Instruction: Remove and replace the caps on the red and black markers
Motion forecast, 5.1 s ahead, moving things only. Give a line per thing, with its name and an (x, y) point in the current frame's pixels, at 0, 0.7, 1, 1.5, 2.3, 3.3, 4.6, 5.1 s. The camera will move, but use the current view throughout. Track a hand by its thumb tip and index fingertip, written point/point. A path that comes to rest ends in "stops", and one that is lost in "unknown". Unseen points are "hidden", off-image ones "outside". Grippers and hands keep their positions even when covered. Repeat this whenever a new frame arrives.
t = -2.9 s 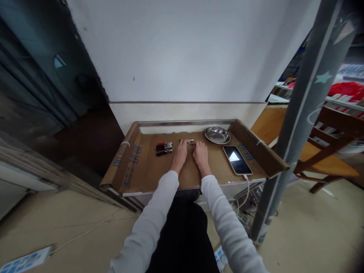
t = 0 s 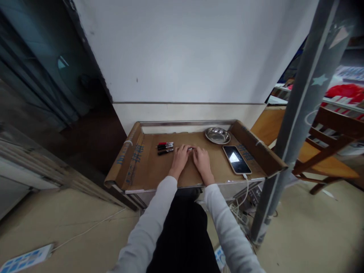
black marker: (187, 149) (168, 151) (165, 152) (166, 151) (186, 149) (181, 140) (185, 144) (186, 144)
left hand: (190, 151)/(192, 148) (174, 154)/(177, 150) (183, 156)/(185, 156) (168, 156)/(166, 148) (183, 150)/(184, 148) (177, 140)/(176, 137) (184, 149)/(184, 148) (182, 147)/(181, 146)
right hand: (194, 153)/(191, 148) (198, 154)/(197, 151) (197, 154)/(196, 152) (197, 154)/(195, 152) (195, 145)/(192, 144) (194, 144)/(193, 141) (190, 152)/(189, 150) (192, 148)/(189, 146)

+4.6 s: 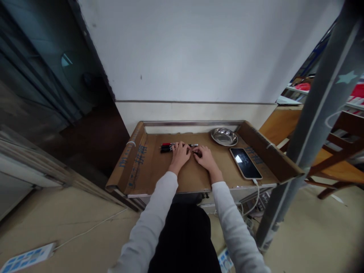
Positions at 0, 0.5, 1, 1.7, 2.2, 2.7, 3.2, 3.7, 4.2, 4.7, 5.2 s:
black marker: (167, 151) (167, 151) (170, 149) (187, 148) (190, 149) (194, 147) (193, 149) (193, 150) (191, 149) stops
left hand: (189, 151)/(189, 150) (187, 148)/(186, 148) (173, 152)/(173, 148) (188, 150)/(189, 147) (191, 148)/(186, 143) (189, 147)/(189, 142) (190, 148)/(188, 142) (188, 150)/(189, 148) (187, 153)/(190, 150) (191, 155)/(192, 154) (188, 151)/(188, 151)
right hand: (195, 154)/(194, 152) (198, 149)/(194, 147) (197, 152)/(193, 149) (195, 149)/(190, 147) (201, 148)/(197, 148) (202, 148)/(199, 147) (200, 150)/(198, 148) (201, 149)/(202, 148) (193, 155)/(192, 152) (199, 159)/(193, 153) (199, 153)/(194, 152)

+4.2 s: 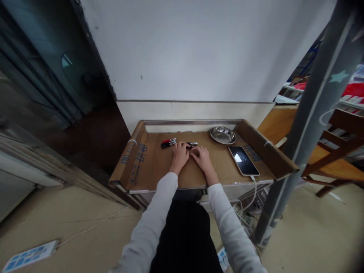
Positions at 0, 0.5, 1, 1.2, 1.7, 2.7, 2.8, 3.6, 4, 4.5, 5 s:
black marker: (169, 145) (169, 145) (169, 145) (169, 145) (169, 145) (171, 144) (176, 144) (193, 144) (195, 144) (192, 145) (191, 147)
left hand: (186, 151)/(190, 148) (190, 153)/(191, 152) (188, 149)/(188, 149) (188, 149)/(188, 149) (187, 148)/(187, 148) (179, 146)/(176, 145) (181, 144)/(179, 143) (192, 146)/(188, 141) (194, 148)/(194, 138) (189, 145)/(187, 138) (186, 145)/(185, 142)
right hand: (192, 153)/(191, 150) (198, 157)/(193, 151) (198, 151)/(193, 150) (199, 151)/(196, 150) (198, 151)/(195, 149) (199, 152)/(197, 150) (199, 151)/(197, 150) (203, 145)/(201, 144) (201, 148)/(199, 145) (201, 148)/(199, 145) (202, 148)/(203, 145)

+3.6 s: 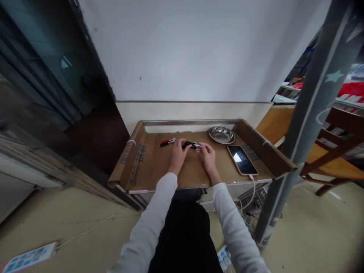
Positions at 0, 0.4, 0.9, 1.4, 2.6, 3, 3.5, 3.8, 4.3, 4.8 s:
left hand: (191, 146)/(187, 141) (193, 147)/(193, 137) (188, 144)/(186, 138) (185, 144)/(183, 142) (190, 153)/(191, 151) (187, 151)/(187, 150) (178, 147)/(177, 142) (176, 149)/(170, 141) (175, 149)/(172, 144) (178, 143)/(176, 143)
right hand: (202, 145)/(200, 144) (200, 148)/(198, 145) (200, 148)/(198, 145) (201, 148)/(202, 144) (194, 153)/(191, 152) (197, 152)/(193, 150) (197, 152)/(192, 151) (197, 151)/(193, 150) (198, 151)/(193, 150) (199, 149)/(195, 148)

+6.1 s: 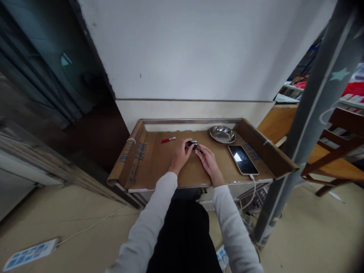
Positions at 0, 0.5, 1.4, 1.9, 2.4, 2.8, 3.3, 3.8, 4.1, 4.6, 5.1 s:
red marker: (168, 140) (168, 140) (168, 140) (168, 140) (168, 140) (169, 139) (168, 139) (170, 141) (172, 143) (196, 148) (198, 145)
left hand: (193, 146)/(191, 140) (186, 144)/(185, 141) (188, 155)/(190, 151) (188, 152)/(188, 150) (177, 148)/(173, 139) (178, 147)/(172, 138) (178, 146)/(171, 138) (177, 147)/(171, 140) (175, 146)/(173, 144) (199, 151)/(199, 147) (198, 150)/(198, 141)
right hand: (202, 148)/(201, 146) (201, 148)/(203, 146) (192, 155)/(189, 153) (196, 152)/(194, 151) (196, 153)/(193, 152) (196, 152)/(193, 151) (198, 152)/(194, 151) (199, 152)/(195, 150) (199, 151)/(195, 150) (204, 147)/(200, 146) (201, 150)/(200, 147)

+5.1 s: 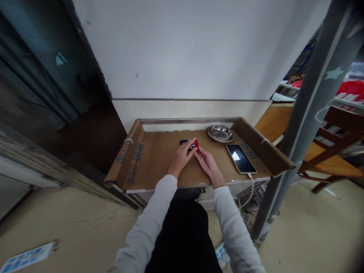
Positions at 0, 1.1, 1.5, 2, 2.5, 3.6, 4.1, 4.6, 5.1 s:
red marker: (196, 145) (194, 154) (191, 153) stops
left hand: (196, 149)/(196, 140) (189, 156)/(191, 153) (185, 155)/(186, 153) (188, 156)/(188, 154) (187, 155)/(187, 152) (173, 151)/(172, 145) (175, 150)/(172, 145) (175, 150)/(172, 146) (176, 151)/(176, 148)
right hand: (200, 150)/(198, 146) (201, 148)/(202, 147) (192, 154)/(191, 151) (192, 156)/(189, 151) (196, 154)/(191, 150) (204, 154)/(203, 150) stops

